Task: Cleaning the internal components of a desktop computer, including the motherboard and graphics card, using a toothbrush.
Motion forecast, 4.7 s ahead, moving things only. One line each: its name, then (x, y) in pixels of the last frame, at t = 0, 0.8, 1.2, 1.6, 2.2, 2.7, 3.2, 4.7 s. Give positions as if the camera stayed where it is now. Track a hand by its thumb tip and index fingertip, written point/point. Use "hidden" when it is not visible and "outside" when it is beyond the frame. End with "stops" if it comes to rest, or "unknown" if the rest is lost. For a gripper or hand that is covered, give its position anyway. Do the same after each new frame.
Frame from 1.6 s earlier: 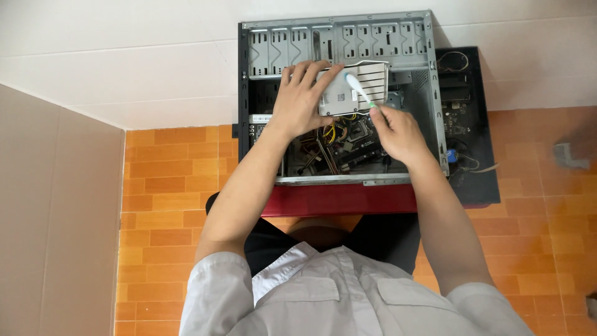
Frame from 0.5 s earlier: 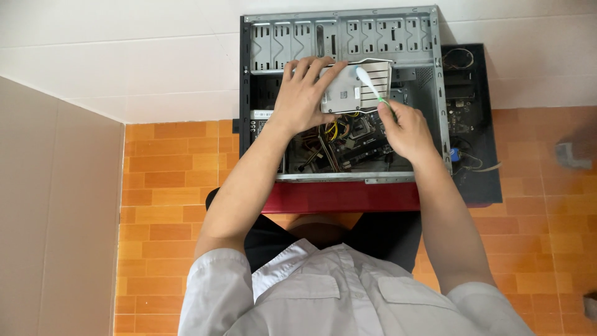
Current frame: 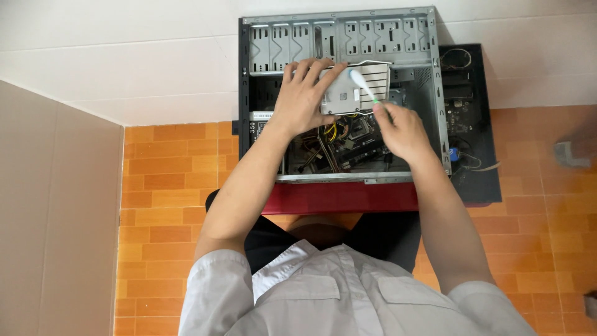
white dual-fan graphics card: (344, 90) (344, 90) (344, 90) (344, 90) (344, 91) (344, 90) (345, 90) (360, 97)
green and white toothbrush: (375, 102) (371, 106) (373, 102) (380, 101) (379, 102) (371, 106) (380, 101) (427, 87)
left hand: (330, 121)/(342, 61) (330, 120)/(342, 62) (330, 120)/(343, 62) (330, 121)/(342, 61) (330, 122)/(343, 61) (329, 120)/(344, 62) (331, 120)/(343, 63) (334, 124)/(367, 76)
right hand: (376, 107)/(384, 126) (374, 111)/(381, 128) (375, 110)/(382, 127) (379, 107)/(383, 122) (380, 108)/(383, 122) (372, 114)/(377, 126) (379, 108)/(380, 119) (425, 83)/(412, 100)

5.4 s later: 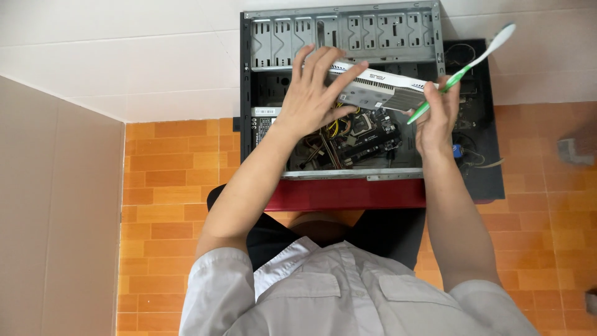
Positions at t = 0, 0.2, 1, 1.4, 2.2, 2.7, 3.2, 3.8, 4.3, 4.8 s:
white dual-fan graphics card: (371, 87) (373, 83) (372, 90) (378, 91) (379, 112) (379, 116) (379, 112) (380, 109) (380, 108) (377, 104)
green and white toothbrush: (459, 75) (466, 77) (474, 75) (481, 76) (485, 81) (478, 82) (481, 84) stops
left hand: (354, 110)/(363, 61) (351, 84)/(341, 61) (318, 62)/(323, 47) (332, 69)/(335, 56) (359, 119)/(367, 99) (360, 132)/(364, 107) (362, 132)/(365, 101) (362, 133)/(366, 97) (363, 134)/(363, 97) (363, 137)/(360, 83)
right hand: (429, 88)/(437, 82) (433, 89)/(442, 85) (425, 91)/(444, 84) (430, 93)/(449, 86) (421, 98)/(453, 89) (417, 100)/(447, 92) (416, 106)/(448, 93) (413, 104)/(449, 90) (414, 102)/(450, 88) (417, 94)/(450, 87)

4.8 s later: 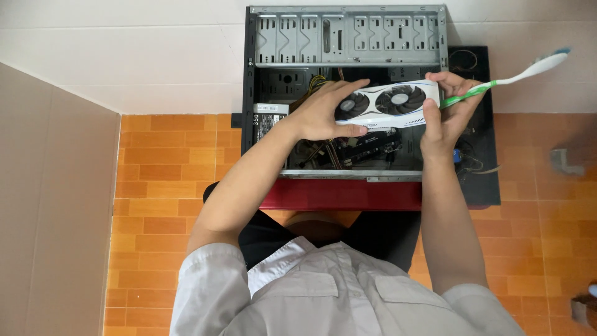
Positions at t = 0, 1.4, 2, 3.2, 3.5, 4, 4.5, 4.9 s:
white dual-fan graphics card: (382, 105) (359, 69) (357, 69) stops
green and white toothbrush: (490, 85) (394, 94) (404, 87) (386, 96) (387, 98) (398, 90) (392, 95) (389, 95)
left hand: (366, 137)/(366, 83) (343, 103)/(350, 53) (342, 103)/(346, 56) (341, 104)/(344, 65) (340, 104)/(341, 62) (340, 104)/(329, 90) (341, 105)/(326, 95) (341, 105)/(335, 81)
right hand: (423, 97)/(456, 91) (397, 102)/(395, 120) (404, 99)/(404, 115) (389, 108)/(390, 118) (389, 108)/(389, 119) (399, 102)/(400, 111) (391, 104)/(391, 113) (392, 105)/(391, 115)

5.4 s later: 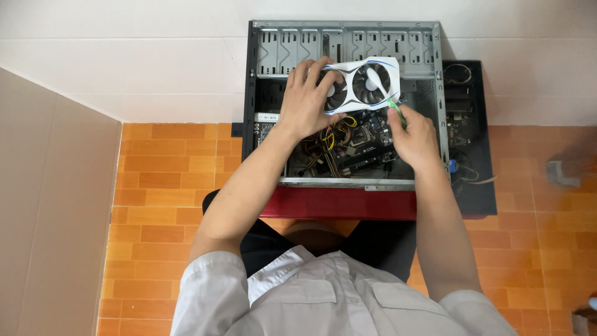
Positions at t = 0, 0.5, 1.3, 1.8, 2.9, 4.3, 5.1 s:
left hand: (338, 114)/(336, 80) (337, 115)/(335, 85) (337, 114)/(335, 84) (340, 116)/(337, 87) (341, 116)/(326, 104) (339, 114)/(340, 76) (339, 114)/(340, 76)

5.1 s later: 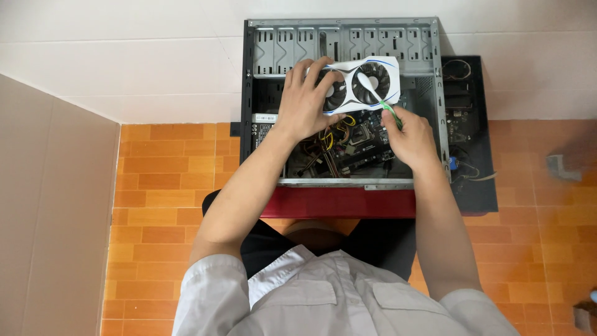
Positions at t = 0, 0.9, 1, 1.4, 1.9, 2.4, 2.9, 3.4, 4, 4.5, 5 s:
green and white toothbrush: (384, 105) (384, 105) (388, 103) (387, 105) (386, 104) (383, 105) (384, 104) (383, 106) (384, 106) (372, 114) (379, 108)
right hand: (386, 114)/(385, 124) (386, 115)/(384, 125) (390, 112)/(387, 125) (387, 113)/(386, 124) (387, 112)/(386, 126) (384, 114)/(382, 124) (385, 113)/(382, 124) (383, 115)/(381, 124) (387, 117)/(385, 124) (377, 124)/(377, 128) (383, 119)/(382, 125)

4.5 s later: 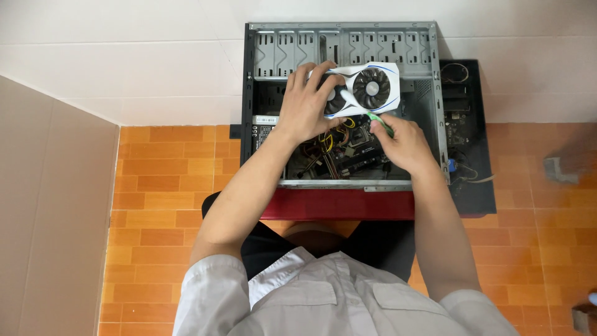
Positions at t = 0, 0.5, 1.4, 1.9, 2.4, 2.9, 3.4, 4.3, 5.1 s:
green and white toothbrush: (371, 116) (378, 109) (361, 123) (365, 117) (360, 119) (389, 103) (394, 102) (383, 109) (381, 109)
right hand: (376, 126)/(376, 130) (382, 120)/(381, 126) (367, 132)/(366, 136) (370, 127)/(370, 133) (365, 128)/(364, 132) (388, 111)/(387, 123) (394, 110)/(393, 123) (385, 115)/(385, 133) (381, 115)/(387, 135)

